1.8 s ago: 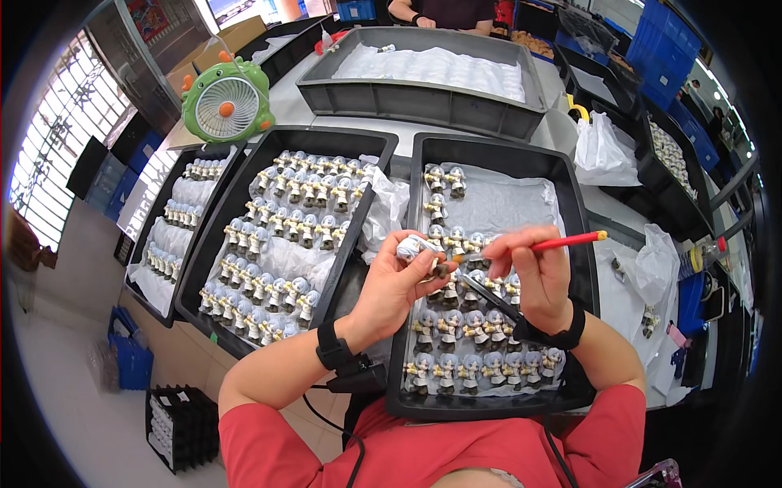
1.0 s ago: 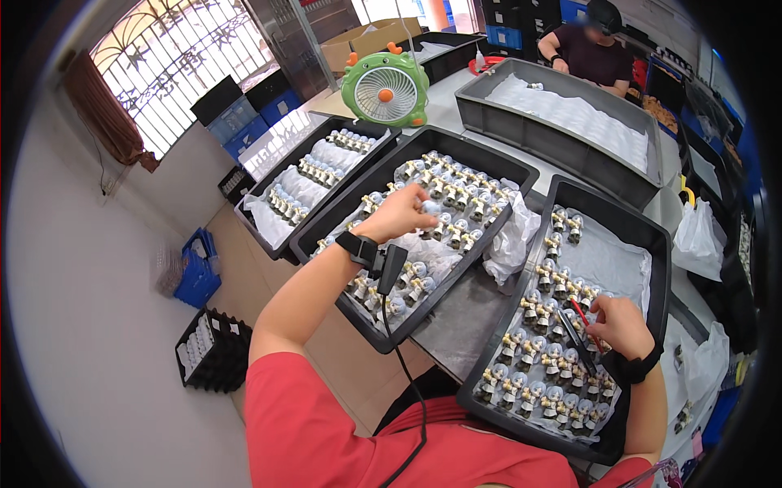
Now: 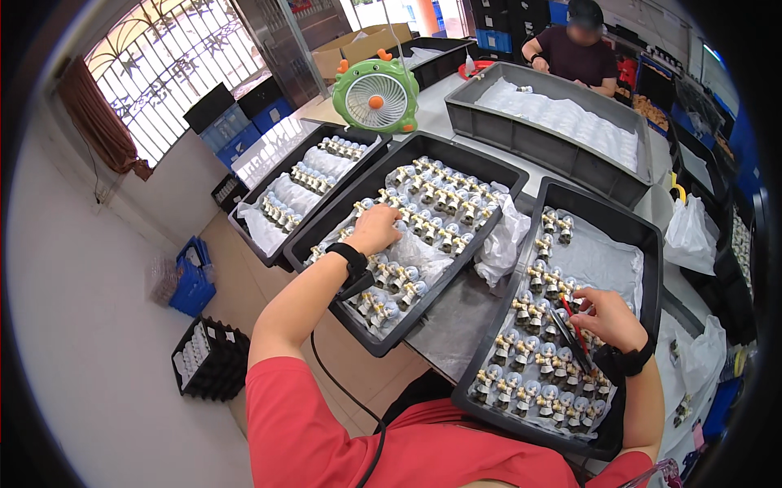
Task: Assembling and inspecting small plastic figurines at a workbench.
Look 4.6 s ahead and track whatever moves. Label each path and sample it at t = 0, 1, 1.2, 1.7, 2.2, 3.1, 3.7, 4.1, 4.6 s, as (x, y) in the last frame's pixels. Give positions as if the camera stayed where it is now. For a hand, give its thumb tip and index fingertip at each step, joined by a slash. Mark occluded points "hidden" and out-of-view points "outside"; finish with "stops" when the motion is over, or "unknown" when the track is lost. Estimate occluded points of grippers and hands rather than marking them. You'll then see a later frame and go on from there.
blue-haired plastic figurine: (568, 288) (568, 288) (583, 293) (566, 279) (574, 268) (568, 264) (573, 263) (561, 261) (554, 260)
left hand: (397, 235)/(397, 218) (537, 320)/(551, 307) (557, 319)/(562, 312) (547, 301)/(554, 268) (544, 305)/(550, 273) (533, 276)/(544, 280) (543, 304)/(546, 271) (540, 289)/(545, 266) (536, 278)/(546, 267)
right hand: (575, 321)/(578, 297) (582, 307)/(584, 279) (581, 307)/(582, 280) (559, 316)/(563, 259) (541, 326)/(557, 264) (535, 327)/(559, 254) (541, 324)/(560, 252) (568, 300)/(572, 283) (563, 325)/(573, 320)

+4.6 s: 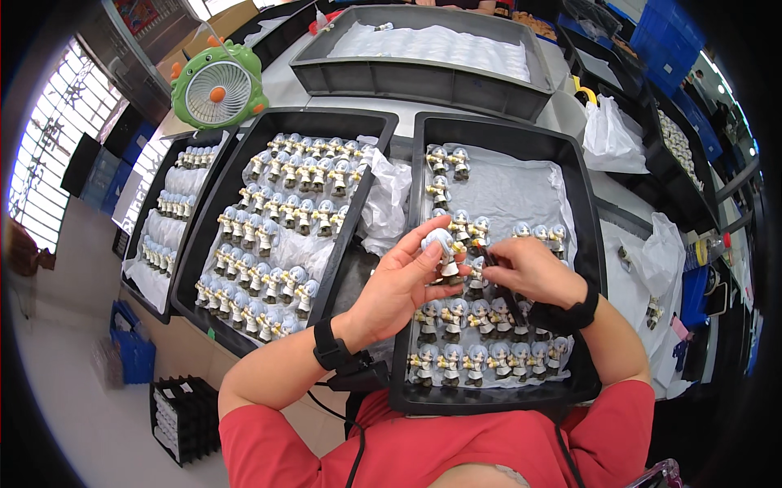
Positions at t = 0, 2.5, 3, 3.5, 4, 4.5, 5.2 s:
black craft knife: (502, 283) (471, 281) stops
left hand: (436, 243)/(447, 221) (448, 248)/(462, 237) stops
right hand: (489, 276)/(500, 265) (460, 308)/(486, 281) stops

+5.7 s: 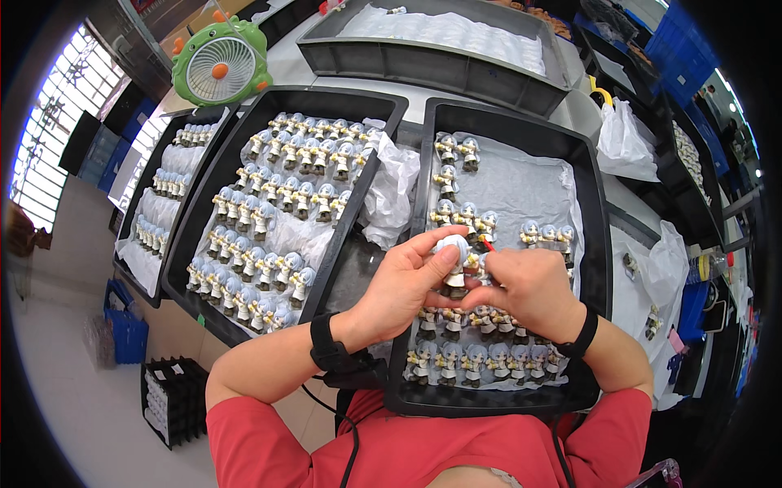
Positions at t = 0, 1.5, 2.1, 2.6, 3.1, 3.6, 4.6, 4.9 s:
blue-haired plastic figurine: (453, 262) (454, 256) (461, 264) (463, 268) (462, 270) (462, 271) (471, 277) (473, 280)
black craft knife: (481, 279) (499, 312) stops
left hand: (454, 246)/(466, 231) (456, 249)/(467, 227) (467, 253)/(477, 241) (471, 258)/(479, 247) (470, 260)/(478, 249) (474, 265)/(482, 256) (481, 271)/(488, 261) (482, 274)/(489, 264)
right hand: (467, 298)/(502, 275) (488, 282)/(477, 262) (482, 290)/(479, 277) (486, 291)/(485, 287) (492, 294)/(486, 291) (488, 295)/(485, 285) (485, 303)/(477, 299) (491, 304)/(481, 304)

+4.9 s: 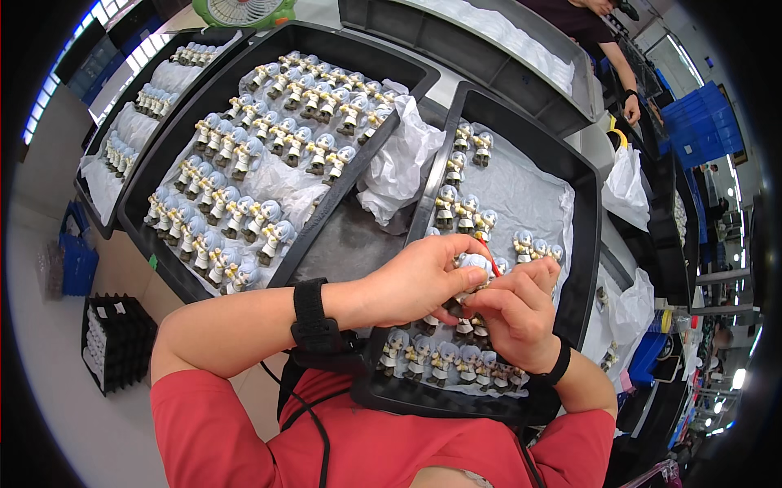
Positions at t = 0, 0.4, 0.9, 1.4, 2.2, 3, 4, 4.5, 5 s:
blue-haired plastic figurine: (470, 277) (470, 276) (470, 278) (468, 274) (454, 265) (458, 272) (471, 273) (473, 279) (473, 281)
small gray sandpaper piece: hidden hidden hidden hidden (492, 271) (502, 281) (497, 302) (486, 309) (485, 313)
right hand: (482, 306)/(477, 304) (482, 306)/(476, 304) (480, 305)/(476, 305) (499, 296)/(503, 294) (504, 280)/(493, 266) (504, 297)/(514, 281) (486, 306)/(502, 288) (479, 312)/(498, 304) (480, 314)/(497, 304)

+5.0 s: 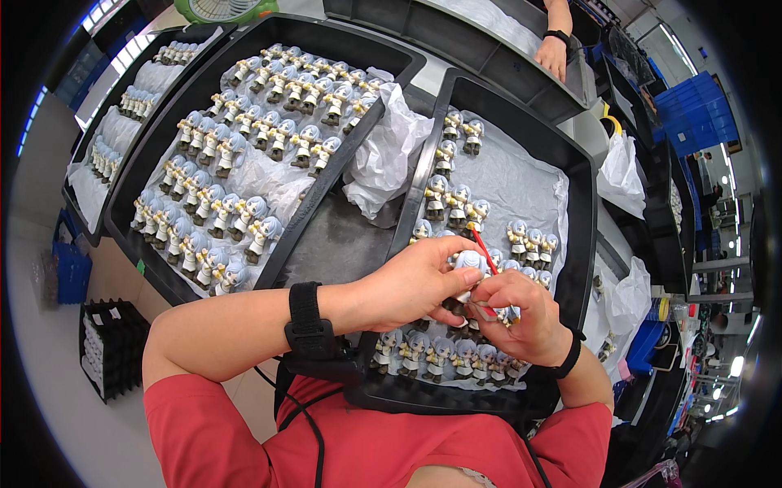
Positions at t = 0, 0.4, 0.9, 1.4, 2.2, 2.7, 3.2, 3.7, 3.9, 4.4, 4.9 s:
blue-haired plastic figurine: (467, 274) (468, 277) (472, 286) (471, 292) (470, 295) (471, 295) (472, 295) (470, 289) (465, 271) (461, 250) (449, 237)
black craft knife: (491, 318) (491, 318) (491, 318) (491, 318) (491, 318) (491, 318) (491, 318) (491, 318) (491, 318) (476, 279) (520, 282)
small gray sandpaper piece: (480, 307) (480, 310) (480, 317) hidden hidden hidden hidden hidden (529, 266) hidden hidden
left hand: (479, 273)/(486, 262) (479, 274)/(487, 263) (484, 284)/(494, 271) (477, 289)/(491, 276) (476, 295)/(488, 282) (483, 292)/(487, 280) (481, 292)/(486, 280) (480, 287)/(483, 276) (478, 274)/(486, 262) (471, 248)/(479, 224) (457, 232)/(466, 208)
right hand: (475, 308)/(492, 299) (478, 314)/(490, 305) (487, 315)/(490, 312) (481, 325)/(480, 322) (485, 334)/(474, 324) (493, 337)/(484, 330) (488, 332)/(478, 329) (487, 330)/(482, 325) (521, 272)/(533, 257) (467, 291)/(487, 276) (516, 252)/(500, 250)

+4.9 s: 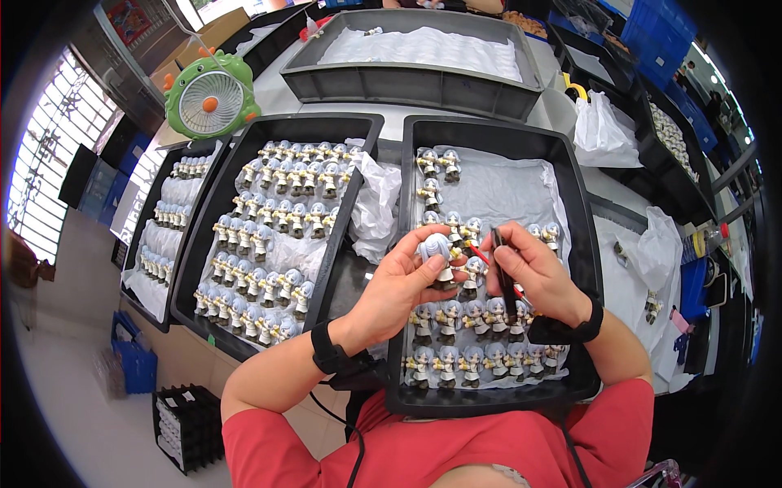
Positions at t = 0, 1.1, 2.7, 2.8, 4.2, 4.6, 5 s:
blue-haired plastic figurine: (437, 259) (450, 269) hidden (451, 269) (435, 261) (447, 296) (449, 288)
black craft knife: (505, 276) (511, 273) hidden hidden (490, 265) (489, 267) (479, 267)
left hand: (440, 253)/(447, 230) (453, 269)/(461, 246) unknown
right hand: (498, 252)/(485, 255) (456, 318)/(481, 289) unknown

